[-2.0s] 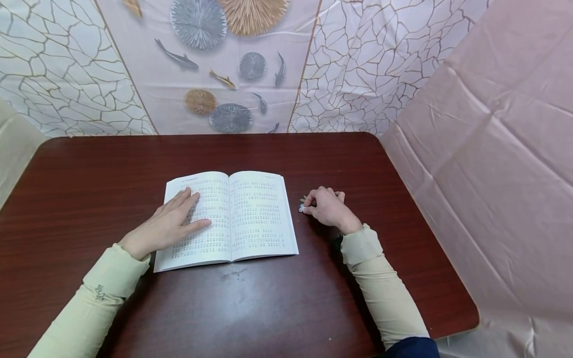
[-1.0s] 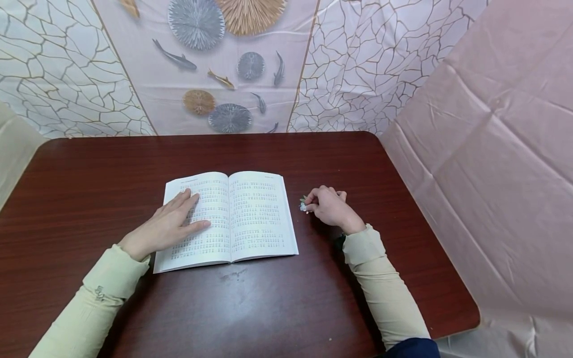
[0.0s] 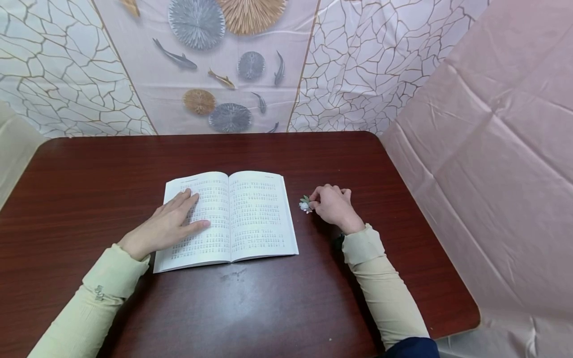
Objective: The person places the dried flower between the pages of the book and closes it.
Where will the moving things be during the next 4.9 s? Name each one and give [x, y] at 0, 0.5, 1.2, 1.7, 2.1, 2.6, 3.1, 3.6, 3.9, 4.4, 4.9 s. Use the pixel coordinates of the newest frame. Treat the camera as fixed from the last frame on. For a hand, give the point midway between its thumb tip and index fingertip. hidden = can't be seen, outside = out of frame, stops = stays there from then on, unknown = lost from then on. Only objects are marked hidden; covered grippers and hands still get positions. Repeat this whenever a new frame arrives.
pale blue dried flower: [304, 207] [303, 206] [302, 207] [302, 201] [294, 196] [281, 201] [274, 209] stops
right hand: [316, 203] [312, 206] [312, 207] [312, 201] [304, 198] [292, 203] [286, 210] stops

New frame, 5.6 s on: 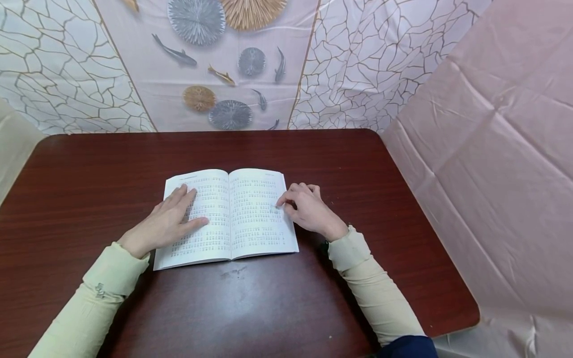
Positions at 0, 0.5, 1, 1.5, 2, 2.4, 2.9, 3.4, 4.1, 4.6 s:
right hand: [289, 205] [313, 193] [321, 196] [320, 202] [316, 206] stops

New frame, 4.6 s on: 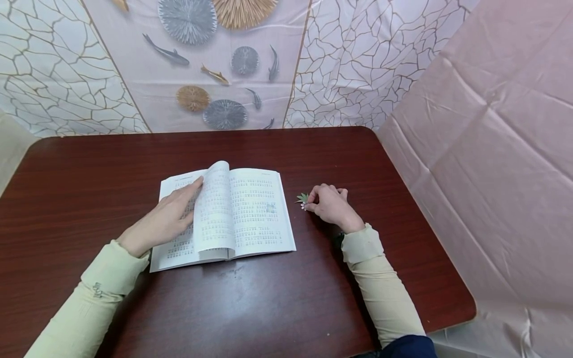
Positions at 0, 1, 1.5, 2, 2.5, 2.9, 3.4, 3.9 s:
pink dried flower: [304, 206] [304, 206] [304, 206] [306, 205] [300, 202] [280, 207] [271, 211] [269, 211]
left hand: [207, 193] [206, 192] [232, 214] [219, 203] [199, 199] stops
right hand: [313, 206] [313, 205] [313, 205] [313, 203] [307, 202] [288, 208] [280, 211] [277, 210]

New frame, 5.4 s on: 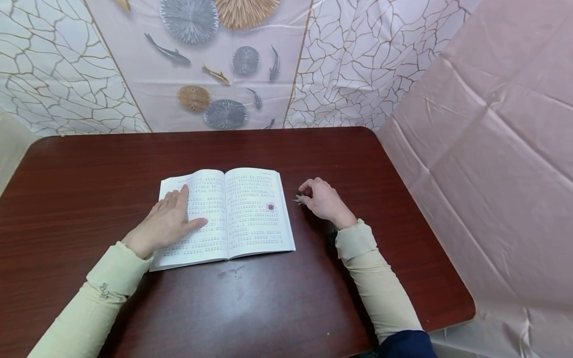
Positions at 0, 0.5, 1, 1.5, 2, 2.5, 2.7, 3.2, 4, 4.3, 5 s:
green pressed leaf: [299, 199] [299, 199] [299, 199] [299, 199] [299, 199] [299, 199] [299, 199] [299, 199] [300, 198] [301, 198] [288, 197]
left hand: [203, 201] [202, 200] [204, 198] [210, 191] [217, 192] [211, 186] [215, 188] unknown

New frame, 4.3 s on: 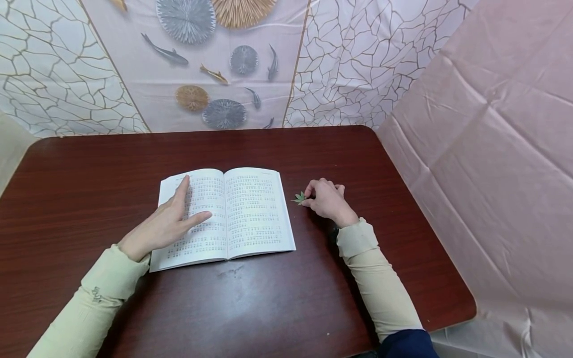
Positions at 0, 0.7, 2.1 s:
green pressed leaf: [300, 198] [287, 197] hidden
right hand: [310, 201] [296, 201] unknown

